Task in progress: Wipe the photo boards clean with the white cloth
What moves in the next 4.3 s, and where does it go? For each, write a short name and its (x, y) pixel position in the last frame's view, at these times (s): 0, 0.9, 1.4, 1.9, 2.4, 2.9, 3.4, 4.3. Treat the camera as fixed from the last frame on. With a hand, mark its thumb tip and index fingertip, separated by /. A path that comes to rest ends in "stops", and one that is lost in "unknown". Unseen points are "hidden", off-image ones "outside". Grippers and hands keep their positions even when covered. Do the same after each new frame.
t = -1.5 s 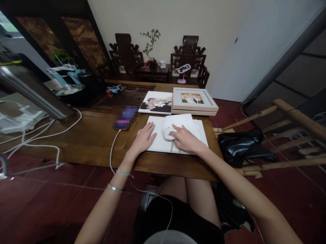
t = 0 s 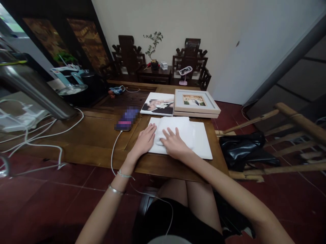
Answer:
white cloth: (175, 130) (172, 125) (174, 138) (163, 119) (187, 121) (202, 137) (199, 123) (200, 133)
right hand: (166, 144)/(161, 141) (165, 137)/(158, 134) (172, 153)/(166, 153) (156, 122)/(152, 120) (188, 122)/(183, 122) (203, 154)/(197, 154) (197, 135)/(191, 130) (202, 146)/(192, 143)

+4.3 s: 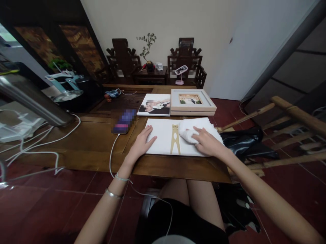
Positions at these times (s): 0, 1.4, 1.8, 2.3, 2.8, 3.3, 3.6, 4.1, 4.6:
white cloth: (197, 131) (195, 122) (199, 134) (202, 142) (193, 120) (206, 153) (202, 144) (185, 123) (188, 153)
right hand: (200, 144)/(190, 141) (196, 132)/(189, 131) (201, 148)/(192, 145) (207, 158)/(196, 157) (195, 130)/(188, 131) (211, 173)/(198, 171) (209, 160)/(199, 161) (183, 133)/(175, 129) (191, 175)/(176, 172)

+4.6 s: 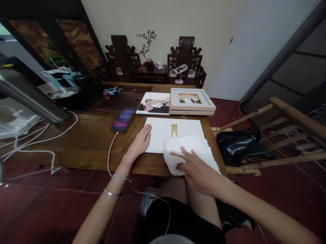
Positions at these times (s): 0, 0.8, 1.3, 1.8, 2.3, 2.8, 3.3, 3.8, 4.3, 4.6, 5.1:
white cloth: (187, 152) (183, 127) (185, 140) (177, 123) (179, 146) (177, 128) (179, 150) (176, 130) (178, 140) (178, 148) (176, 126)
right hand: (190, 174)/(175, 171) (180, 141)/(171, 137) (187, 157)/(176, 155) (172, 134)/(164, 130) (172, 165)/(164, 163) (176, 142)/(166, 139) (173, 170)/(163, 169) (174, 144)/(165, 141) (172, 156)/(162, 153) (173, 167)/(162, 165) (171, 138)/(163, 135)

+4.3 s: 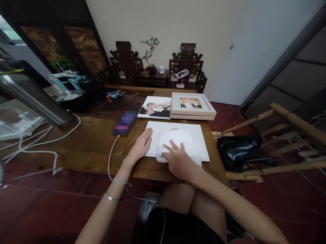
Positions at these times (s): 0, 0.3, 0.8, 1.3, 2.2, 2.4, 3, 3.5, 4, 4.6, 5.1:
white cloth: (178, 144) (179, 153) (176, 131) (176, 149) (172, 156) (173, 152) (165, 132) (173, 139) (161, 123) (195, 127) (202, 149)
right hand: (172, 161)/(162, 157) (173, 173)/(162, 170) (172, 142)/(164, 139) (170, 166)/(161, 162) (163, 175)/(156, 172) (167, 168)/(159, 166) (159, 146)/(152, 143) (173, 151)/(166, 153) (154, 129)/(149, 126) (196, 136)/(190, 137) (208, 168)/(196, 167)

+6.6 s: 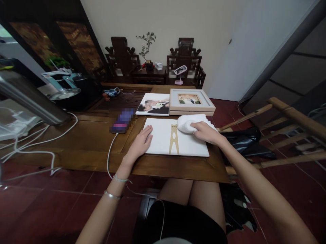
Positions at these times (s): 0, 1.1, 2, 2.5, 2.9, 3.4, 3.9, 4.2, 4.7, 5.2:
white cloth: (195, 124) (198, 141) (189, 149) (185, 131) (183, 124) (187, 149) (180, 125) (178, 126) (177, 149) (173, 124)
right hand: (198, 133)/(193, 135) (204, 156)/(196, 158) (188, 169)/(176, 164) (186, 143)/(179, 144) (180, 135)/(172, 132) (188, 168)/(176, 166) (178, 136)/(170, 135) (172, 139)/(165, 134) (169, 169)/(162, 165) (166, 134)/(159, 130)

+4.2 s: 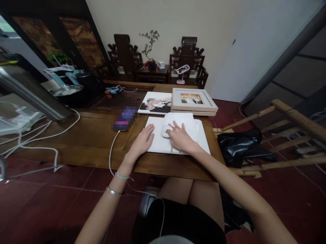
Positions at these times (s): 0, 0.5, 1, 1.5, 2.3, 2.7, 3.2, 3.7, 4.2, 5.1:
white cloth: (180, 125) (179, 148) (175, 123) (172, 150) (170, 130) (173, 150) (173, 124) (168, 143) (165, 118) (200, 124)
left hand: (155, 134)/(157, 127) (154, 133)/(157, 127) (155, 134)/(156, 127) (154, 133)/(156, 127) (153, 134)/(155, 126) (153, 134)/(155, 126) (152, 131)/(154, 125) (151, 126)/(153, 121) (156, 133)/(158, 126) (156, 134)/(157, 127)
right hand: (174, 138)/(166, 133) (170, 167)/(163, 163) (167, 133)/(161, 129) (161, 167)/(156, 161) (165, 144)/(159, 141) (167, 168)/(161, 166) (163, 134)/(159, 129) (165, 157)/(161, 158) (158, 122)/(153, 120) (201, 130)/(195, 132)

